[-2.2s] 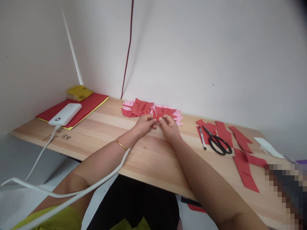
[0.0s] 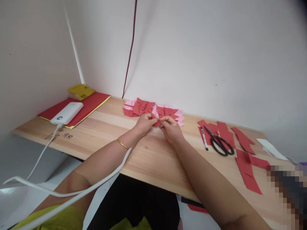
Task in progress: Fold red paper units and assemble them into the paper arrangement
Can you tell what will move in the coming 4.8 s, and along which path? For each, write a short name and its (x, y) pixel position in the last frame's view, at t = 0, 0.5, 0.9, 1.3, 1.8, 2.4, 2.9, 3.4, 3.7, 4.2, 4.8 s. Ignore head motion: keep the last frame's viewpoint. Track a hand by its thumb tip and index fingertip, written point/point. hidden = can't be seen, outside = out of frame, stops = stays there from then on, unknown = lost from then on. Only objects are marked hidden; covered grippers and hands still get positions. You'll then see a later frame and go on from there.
left hand: (159, 120)/(158, 121) (158, 118)/(155, 121) (159, 118)/(156, 121) (159, 120)/(157, 123) (162, 120)/(159, 122) (163, 126)/(160, 125) (162, 126)/(161, 125) (161, 122)/(159, 122) (160, 122)/(159, 123) (159, 120)/(157, 122) (159, 123)/(159, 124)

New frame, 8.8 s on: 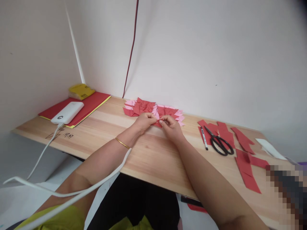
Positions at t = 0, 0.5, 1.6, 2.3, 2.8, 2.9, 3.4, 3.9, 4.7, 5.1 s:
left hand: (157, 121)/(155, 122) (159, 121)/(158, 123) (159, 120)/(159, 121) (158, 120)/(158, 122) (159, 122)/(158, 124) (159, 122)/(158, 124) (160, 116)/(158, 116) (161, 121)/(159, 122) stops

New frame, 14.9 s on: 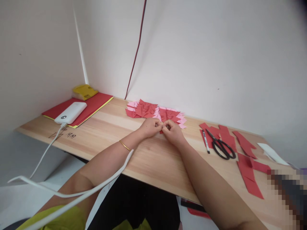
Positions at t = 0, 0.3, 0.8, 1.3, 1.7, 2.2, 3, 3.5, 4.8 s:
small folded red paper piece: (162, 129) (162, 128) (160, 126) (161, 125) (164, 125) (162, 123) (163, 123) (162, 125) (162, 126)
left hand: (161, 127)/(160, 130) (162, 125)/(160, 127) (160, 124)/(158, 126) (161, 122)/(161, 124) (164, 125)/(163, 126) (162, 121)/(159, 124) (163, 124)/(162, 124) (162, 123)/(158, 125) (161, 125)/(159, 127)
right hand: (163, 127)/(164, 129) (164, 124)/(164, 126) (162, 126)/(161, 123) (164, 123)/(163, 124) (166, 121)/(165, 123) (165, 122)/(164, 120) (165, 121)/(165, 123) (165, 122)/(165, 124) (164, 125)/(165, 126)

